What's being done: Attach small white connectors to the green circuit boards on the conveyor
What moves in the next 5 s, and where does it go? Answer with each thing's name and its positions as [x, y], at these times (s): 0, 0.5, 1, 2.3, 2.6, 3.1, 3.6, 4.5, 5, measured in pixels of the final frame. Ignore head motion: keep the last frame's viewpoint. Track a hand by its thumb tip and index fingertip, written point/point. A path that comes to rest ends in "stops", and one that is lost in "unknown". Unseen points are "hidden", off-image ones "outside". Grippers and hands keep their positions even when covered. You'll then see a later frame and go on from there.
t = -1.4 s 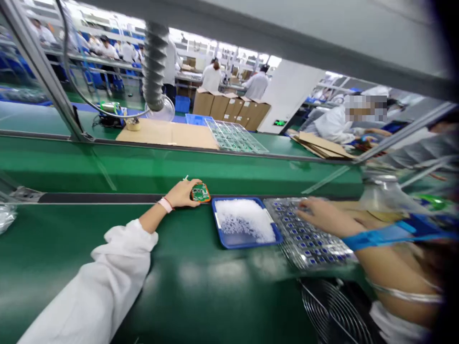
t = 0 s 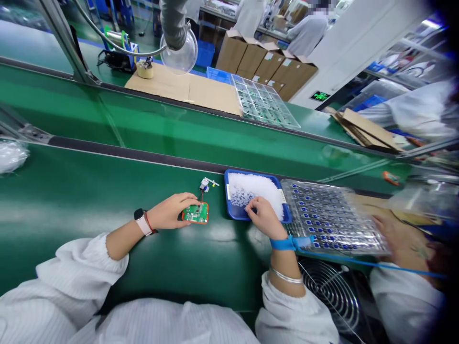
green circuit board in orange case: [195, 213] [192, 214] [192, 214] [194, 212] [194, 214] [194, 215] [212, 167] [145, 136] [145, 136]
small white connector: hidden hidden hidden [226, 202] [201, 207] [200, 206] hidden hidden hidden
left hand: [191, 223]/[201, 203] [199, 205]/[198, 209] [196, 206]/[197, 209] [200, 206]/[199, 207] [200, 207]/[200, 210] [196, 207]/[196, 207] [206, 173]/[202, 161] [182, 167]/[182, 153] [168, 169]/[152, 182]
right hand: [247, 207]/[248, 211] [202, 205]/[201, 210] [204, 207]/[203, 212] [230, 203]/[227, 207] [203, 207]/[201, 211] [202, 207]/[201, 212] [266, 200]/[266, 203] [262, 202]/[262, 208] [267, 201]/[266, 205]

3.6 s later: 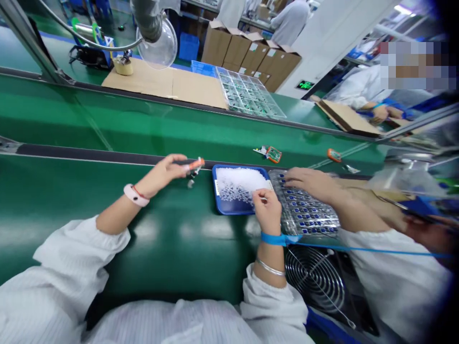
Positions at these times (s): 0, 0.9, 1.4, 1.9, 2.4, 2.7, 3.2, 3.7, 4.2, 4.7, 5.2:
green circuit board in orange case: [194, 165] [120, 138] stops
left hand: [190, 171]/[187, 159] [169, 167]/[168, 153] [152, 171]/[136, 186] [161, 176]/[157, 170] [166, 187]/[164, 168] stops
right hand: [254, 193]/[254, 196] [251, 195]/[251, 201] [256, 193]/[255, 198] [236, 193]/[236, 195] [233, 192]/[233, 195] [241, 196]/[240, 199] [242, 201]/[239, 202] [244, 204]/[238, 203] stops

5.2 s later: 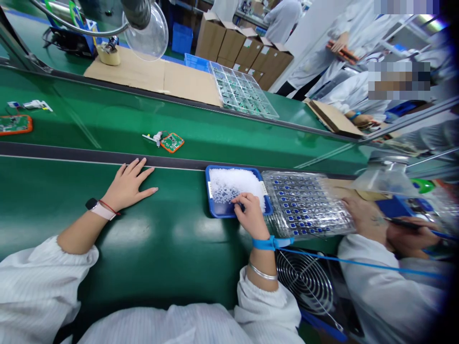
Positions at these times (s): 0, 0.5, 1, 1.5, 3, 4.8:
green circuit board in orange case: [172, 142] [163, 141] [151, 139] [139, 138] [152, 189] [153, 194]
small clear plastic piece: hidden hidden hidden hidden [84, 135] [32, 122]
left hand: [156, 188]/[154, 169] [171, 149]/[161, 138] [158, 144]/[146, 134] [147, 144]/[134, 134] [155, 197]/[154, 176] [38, 119]/[40, 124]

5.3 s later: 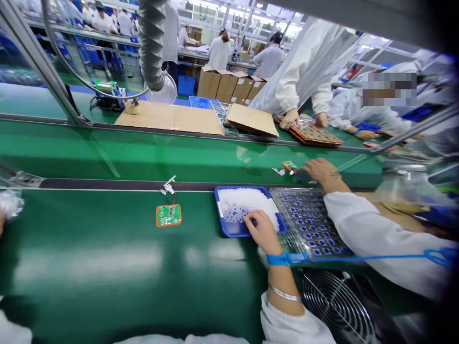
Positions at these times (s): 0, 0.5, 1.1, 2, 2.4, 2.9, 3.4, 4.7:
green circuit board in orange case: [169, 215] [169, 215] [176, 225] [185, 242] [185, 240] [187, 237] [184, 238] [180, 240]
small white connector: hidden hidden hidden hidden hidden [242, 223] [210, 223] [192, 230]
right hand: [246, 217]/[247, 221] [250, 220]/[249, 223] [247, 220]/[247, 225] [194, 231]/[194, 236] [206, 226]/[204, 231] [243, 222]/[243, 227] [215, 223]/[214, 227] [195, 231]/[194, 236]

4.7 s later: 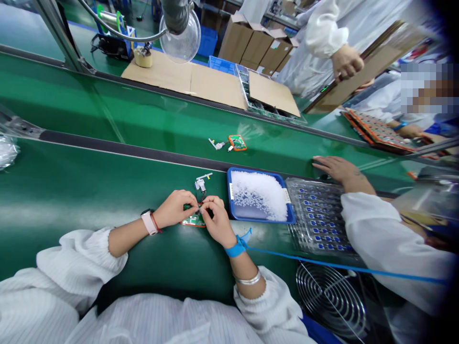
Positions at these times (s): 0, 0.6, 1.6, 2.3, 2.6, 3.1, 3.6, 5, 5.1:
green circuit board in orange case: [193, 218] [198, 220] [167, 126] [156, 112] stops
green circuit board in orange case: [237, 142] [237, 142] [237, 142] [215, 125] [243, 147] [224, 186] [218, 193] [203, 216] [203, 217]
left hand: [198, 209]/[199, 213] [195, 205]/[195, 208] [163, 135]/[155, 120] [206, 139]/[199, 122] [215, 167]/[222, 146] [203, 193]/[212, 178] [195, 198]/[194, 176] [201, 204]/[200, 209] [200, 204]/[200, 208]
right hand: [203, 209]/[201, 213] [202, 208]/[201, 213] [250, 198]/[242, 197] [263, 198]/[259, 197] [259, 197]/[256, 198] [273, 204]/[271, 205] [264, 205]/[264, 211] [206, 206]/[204, 211] [206, 206]/[204, 211]

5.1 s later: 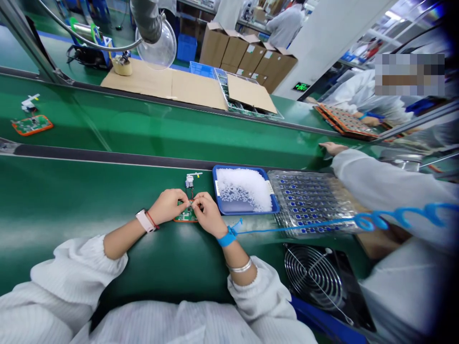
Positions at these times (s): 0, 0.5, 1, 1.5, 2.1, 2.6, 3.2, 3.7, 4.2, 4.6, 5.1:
right hand: [194, 205]/[193, 210] [192, 205]/[191, 210] [254, 199]/[253, 204] [255, 202]/[254, 207] [253, 203]/[253, 208] [197, 202]/[195, 206] [194, 205]/[193, 209] [211, 197]/[210, 201] [234, 191]/[233, 192] [237, 191]/[235, 194] [243, 202]/[242, 204]

